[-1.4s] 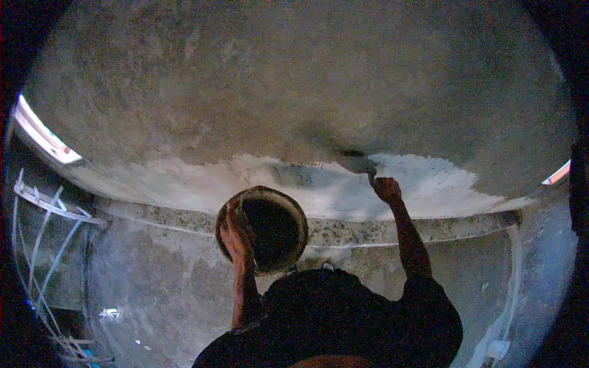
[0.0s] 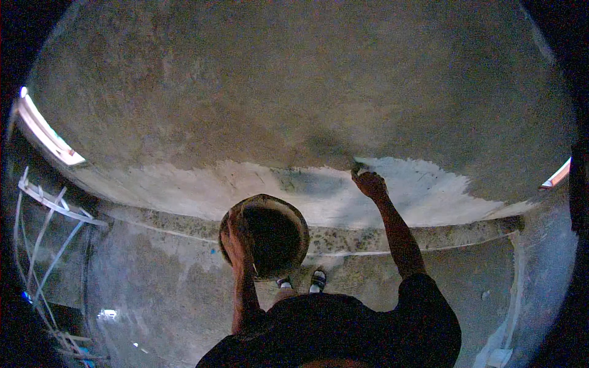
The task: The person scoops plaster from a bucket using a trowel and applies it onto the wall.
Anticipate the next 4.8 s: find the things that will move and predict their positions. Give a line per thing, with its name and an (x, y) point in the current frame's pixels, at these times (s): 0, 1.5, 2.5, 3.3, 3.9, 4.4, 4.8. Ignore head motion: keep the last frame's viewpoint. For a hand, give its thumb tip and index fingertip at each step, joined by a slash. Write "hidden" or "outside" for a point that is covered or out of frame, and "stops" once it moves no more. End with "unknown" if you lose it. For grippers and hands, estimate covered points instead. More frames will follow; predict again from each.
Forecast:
round plaster bucket with handle: (264, 236) (244, 232) (217, 228) (226, 219) (242, 221) (252, 228) (258, 229)
pointed metal trowel: (358, 166) hidden hidden (261, 207) (321, 195) (346, 179) (354, 165)
left hand: (236, 219)/(237, 213) (241, 219)/(248, 222) (229, 227)/(230, 222) (200, 194)/(222, 199) (213, 197)/(231, 197) (216, 208)/(228, 205) (219, 210)/(233, 206)
right hand: (360, 179)/(365, 174) (275, 233)/(279, 237) (240, 232)/(247, 227) (279, 239)/(282, 230) (335, 225)/(337, 222) (362, 207)/(364, 204) (375, 185)/(379, 184)

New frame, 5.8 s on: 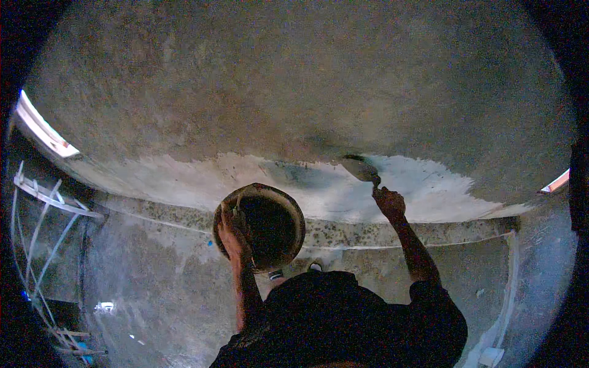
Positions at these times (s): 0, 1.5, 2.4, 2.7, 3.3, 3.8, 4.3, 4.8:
round plaster bucket with handle: (260, 227) (254, 223) (207, 228) (201, 221) (211, 216) (249, 216) (264, 212) (260, 219)
pointed metal trowel: (363, 170) (272, 222) hidden hidden hidden (268, 207) (347, 181) (363, 173)
left hand: (221, 211)/(232, 203) (228, 203)/(232, 200) (201, 219)/(205, 217) (224, 234)/(224, 236) (224, 229)/(229, 235) (217, 206)/(238, 208) (232, 197)/(249, 197) (224, 202)/(239, 201)
right hand: (377, 192)/(378, 186) (292, 221)/(295, 210) (249, 217)/(248, 223) (256, 216)/(258, 222) (263, 231)/(259, 227) (290, 240)/(294, 223) (356, 219)/(362, 210) (374, 196)/(379, 195)

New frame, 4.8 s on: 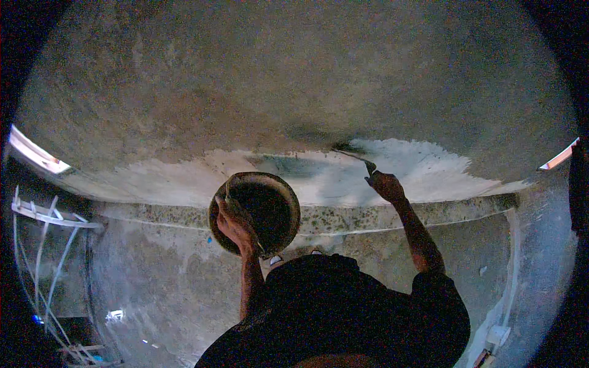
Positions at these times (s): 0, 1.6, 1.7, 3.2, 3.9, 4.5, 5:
pointed metal trowel: (357, 158) (363, 153) (365, 155) (356, 169) (356, 156) (365, 157) (383, 160)
left hand: (216, 202)/(231, 198) (220, 208)/(222, 200) (221, 208)/(223, 200) (219, 207)/(220, 197) (220, 202)/(229, 198) (223, 199)/(236, 198) (240, 205)/(232, 197)
right hand: (370, 181)/(375, 180) (376, 171)/(381, 171) (378, 173)/(382, 172) (369, 188)/(368, 179) (370, 182)/(374, 179) (378, 179)/(380, 179) (393, 182)/(398, 189)

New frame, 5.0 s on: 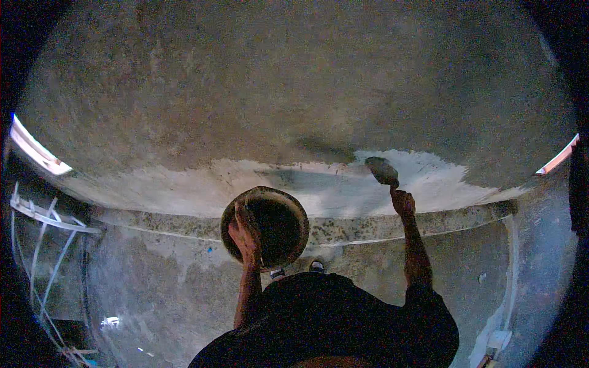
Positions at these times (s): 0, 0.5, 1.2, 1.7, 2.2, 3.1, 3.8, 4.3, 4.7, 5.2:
round plaster bucket with handle: (265, 228) (272, 230) (273, 231) (267, 230) (247, 230) (205, 234) (211, 231) (243, 225) (280, 224) (295, 228)
pointed metal trowel: (383, 171) (362, 167) (372, 174) (311, 203) hidden hidden (238, 214) (304, 194) (357, 179) (369, 156)
left hand: (246, 214)/(237, 206) (242, 209)/(253, 214) (251, 220)/(241, 207) (244, 218)/(244, 214) (233, 213)/(231, 209) (233, 244)/(233, 242) (183, 229)/(205, 218) (208, 215)/(234, 215) (240, 215)/(255, 209) (251, 222)/(262, 212)
right hand: (392, 192)/(397, 198) (373, 186)/(373, 182) (384, 191)/(391, 191) (340, 222)/(341, 209) (270, 206)/(266, 208) (258, 248)/(254, 240) (261, 243)/(267, 238) (324, 223)/(328, 221) (377, 206)/(380, 197) (383, 179)/(380, 171)

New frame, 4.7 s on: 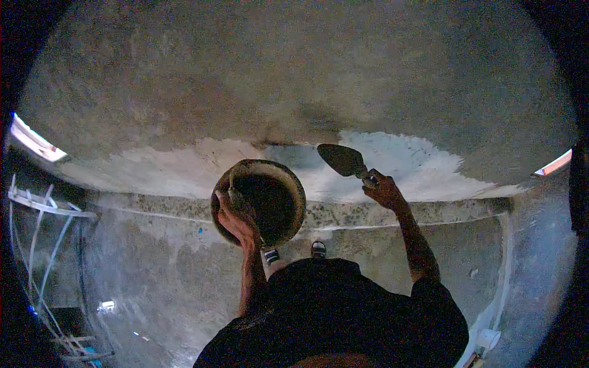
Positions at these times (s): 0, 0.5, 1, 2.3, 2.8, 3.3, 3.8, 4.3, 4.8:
round plaster bucket with handle: (259, 204) (274, 209) (259, 210) (275, 197) (274, 201) (269, 199) (256, 204) (226, 213) (208, 207)
pointed metal trowel: (343, 161) (359, 138) (359, 149) (366, 139) (357, 147) (352, 157) (276, 200) hidden hidden
left hand: (218, 193)/(235, 188) (228, 201)/(241, 191) (217, 199)/(233, 191) (249, 182)/(244, 181) (246, 188)/(243, 179) (244, 190)/(238, 183) (239, 193)/(235, 185) (213, 201)/(209, 200) (202, 203)/(205, 204)
right hand: (364, 190)/(367, 181) (372, 164)/(370, 155) (384, 167)/(376, 158) (387, 157)/(383, 149) (379, 166)/(374, 158) (369, 172)/(379, 174) (301, 209)/(304, 194) (254, 212)/(253, 207) (247, 205)/(250, 203)

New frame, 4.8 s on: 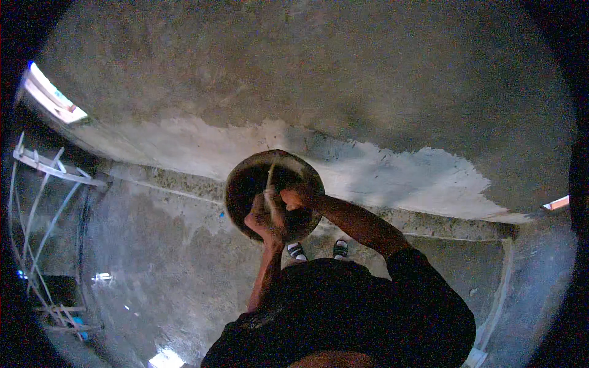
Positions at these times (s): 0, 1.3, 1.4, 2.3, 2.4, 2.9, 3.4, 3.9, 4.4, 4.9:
round plaster bucket with handle: (274, 197) (318, 190) (322, 190) (350, 205) (353, 203) (345, 204) (338, 204) (352, 205) (346, 211) (351, 211)
pointed metal trowel: hidden (337, 179) (362, 170) (411, 152) (405, 154) (410, 153) (400, 160) (411, 163) (423, 154) (415, 147)
left hand: (269, 193)/(269, 194) (279, 183)/(294, 178) (287, 175)/(304, 175) (316, 192)/(319, 185) (321, 188)/(320, 182) (317, 192)/(313, 183) (315, 195)/(307, 184) (332, 190)/(325, 182) (324, 197)/(317, 188) (329, 194)/(325, 185)
right hand: (282, 197)/(286, 196) (356, 208)/(355, 210) (375, 204)/(375, 204) (422, 174)/(421, 168) (420, 175)/(417, 167) (425, 176)/(421, 165) (417, 177)/(416, 170) (420, 179)/(425, 183) (431, 168)/(432, 162) (426, 168)/(427, 164)

